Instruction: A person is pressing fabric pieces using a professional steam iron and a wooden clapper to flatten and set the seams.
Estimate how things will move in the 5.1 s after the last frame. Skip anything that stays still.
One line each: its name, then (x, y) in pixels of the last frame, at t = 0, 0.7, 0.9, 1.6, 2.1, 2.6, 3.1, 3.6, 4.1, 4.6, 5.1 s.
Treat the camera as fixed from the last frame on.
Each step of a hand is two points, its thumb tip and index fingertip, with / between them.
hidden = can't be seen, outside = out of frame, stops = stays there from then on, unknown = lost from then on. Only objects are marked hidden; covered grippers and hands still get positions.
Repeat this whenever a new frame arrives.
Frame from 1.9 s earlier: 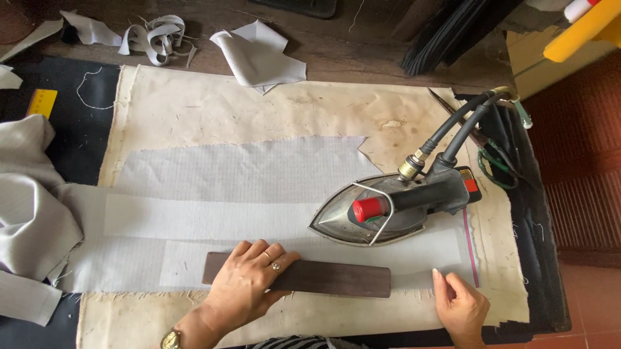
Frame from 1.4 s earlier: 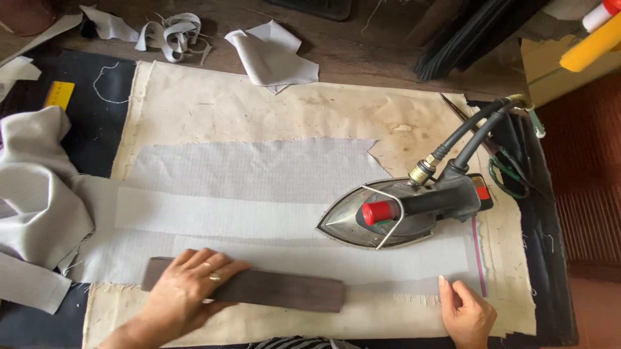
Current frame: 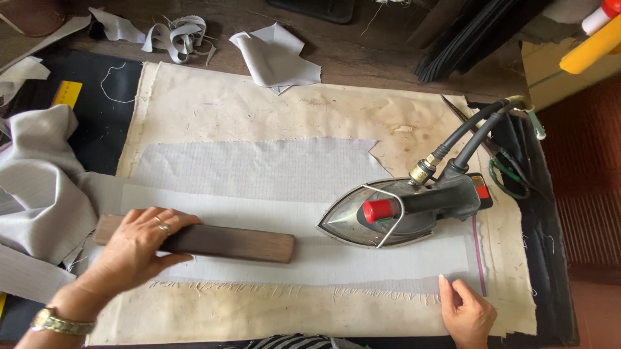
dark wooden clapper: (195, 239) (310, 257) (302, 263) (187, 280) (194, 255) (256, 269) (279, 304) (270, 299) stops
left hand: (194, 257)/(197, 220) (306, 274)/(307, 239) (296, 280)/(300, 245) (178, 301)/(193, 252) (187, 269)/(191, 235) (242, 284)/(254, 247) (273, 324)/(273, 280) (267, 308)/(267, 278) (149, 236)/(143, 205) (144, 231)/(141, 207) (149, 235)/(149, 214)
right hand: (443, 279)/(455, 305) (445, 280)/(457, 308) (445, 280)/(457, 308) (444, 278)/(453, 302) (445, 277)/(454, 302) (445, 279)/(454, 305) (446, 278)/(451, 301) (431, 218)/(437, 201) (397, 224)/(411, 213) (399, 220)/(409, 213) (399, 219)/(409, 214)

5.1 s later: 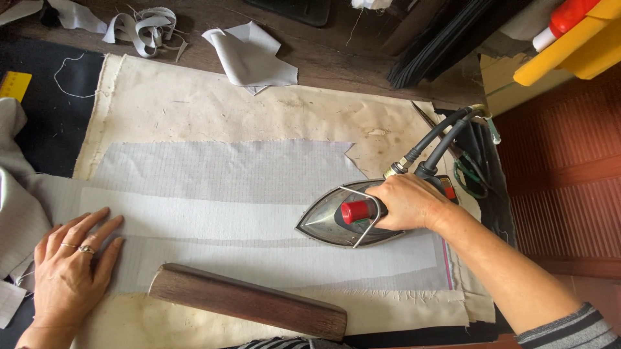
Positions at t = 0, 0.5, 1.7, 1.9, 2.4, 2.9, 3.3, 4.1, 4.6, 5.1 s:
dark wooden clapper: (249, 302) (249, 302) (249, 302) (249, 302) (249, 302) (249, 302) (249, 302) (249, 296) (413, 278) (417, 229)
steam iron with red knob: (376, 209) (377, 209) (377, 210) (377, 210) (377, 209) (366, 210) (294, 214) (284, 215) stops
left hand: (117, 240)/(117, 218) (117, 240)/(117, 219) (117, 240)/(118, 219) (117, 239)/(118, 219) (116, 238)/(114, 218) (106, 236)/(100, 216) (97, 234)/(90, 215) (99, 227)/(94, 209) (96, 232)/(92, 214) (96, 234)/(92, 214)
right hand: (377, 218)/(387, 213) (377, 219)/(388, 212) (376, 218)/(389, 212) (377, 217)/(389, 213) (374, 218)/(389, 212) (362, 217)/(376, 213) (287, 222)/(300, 222) (252, 322)/(260, 289) (419, 296)/(415, 263) (416, 243)/(420, 216)

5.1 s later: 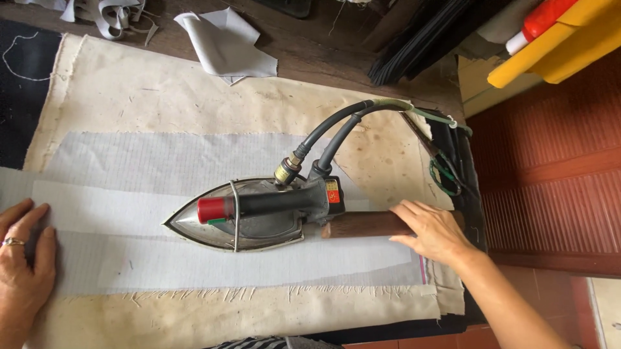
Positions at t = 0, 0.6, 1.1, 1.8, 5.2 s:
dark wooden clapper: (392, 224) (387, 224) (391, 216) (395, 204) (396, 214)
green-handled scissors: (433, 153) (433, 153) (433, 153) (433, 153) (418, 131)
right hand: (391, 238)/(395, 211) (382, 239)/(373, 212) (389, 231)/(379, 205) (395, 217)/(379, 188) (442, 163)/(449, 155)

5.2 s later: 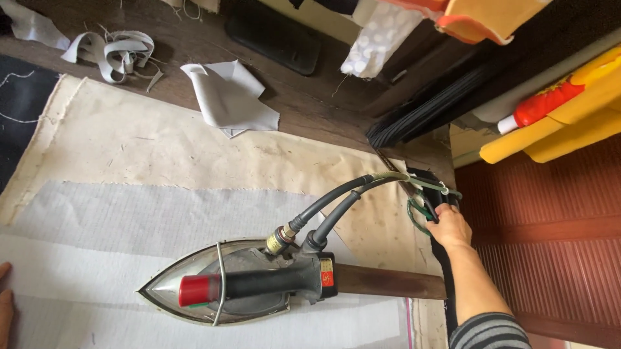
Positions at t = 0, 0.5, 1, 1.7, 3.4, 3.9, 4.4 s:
steam iron with red knob: (243, 282) (243, 282) (243, 282) (243, 282) (243, 280) (229, 282) (232, 283)
green-handled scissors: (408, 189) (390, 169) (383, 169) stops
right hand: (430, 223)/(436, 215) (412, 204)/(418, 198) (372, 297)/(374, 263) (258, 298)/(251, 266) (222, 231)/(235, 267) (202, 235)/(220, 269) (212, 314)/(224, 276)

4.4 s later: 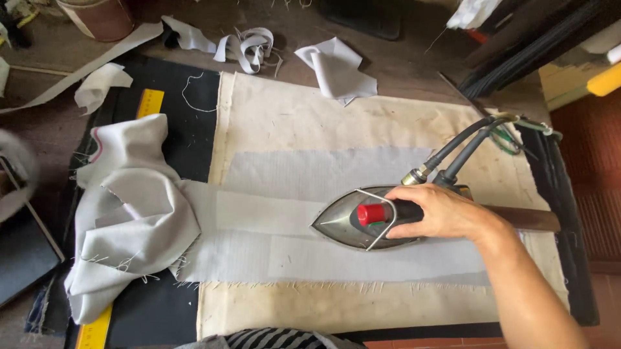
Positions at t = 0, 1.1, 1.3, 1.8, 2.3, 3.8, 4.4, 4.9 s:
large grey fabric panel: (218, 233) (214, 236) (214, 235) (212, 232) (213, 234) (197, 231) (202, 231) (202, 231)
right hand: (391, 234)/(389, 208) (394, 227)/(407, 219) stops

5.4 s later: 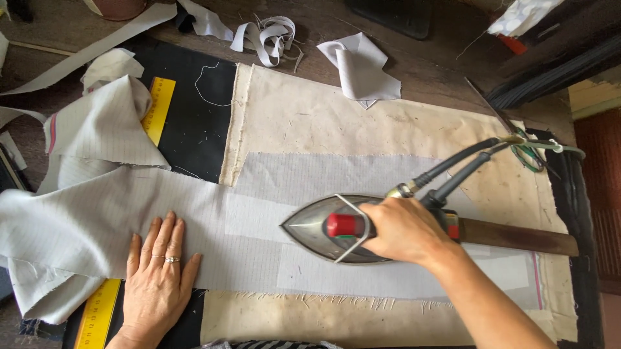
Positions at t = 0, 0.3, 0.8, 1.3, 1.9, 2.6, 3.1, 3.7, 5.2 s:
dark wooden clapper: (514, 237) (514, 237) (514, 237) (510, 234) (467, 242) (455, 245) (453, 238) (473, 247) (460, 237)
steam iron with red knob: (367, 229) (334, 228) stops
left hand: (199, 260)/(179, 220) (196, 257)/(178, 221) (191, 255)/(185, 226) (199, 283)/(185, 262) (155, 268)/(154, 279) (140, 261)/(142, 277) (144, 262)/(147, 280) stops
right hand: (359, 238)/(371, 238) (326, 236)/(341, 233) (478, 229)/(480, 205) (507, 251)/(507, 222) (463, 260)/(463, 226) (470, 257)/(468, 230) (474, 255)/(465, 224) (493, 263)/(490, 235) (464, 251)/(462, 222)

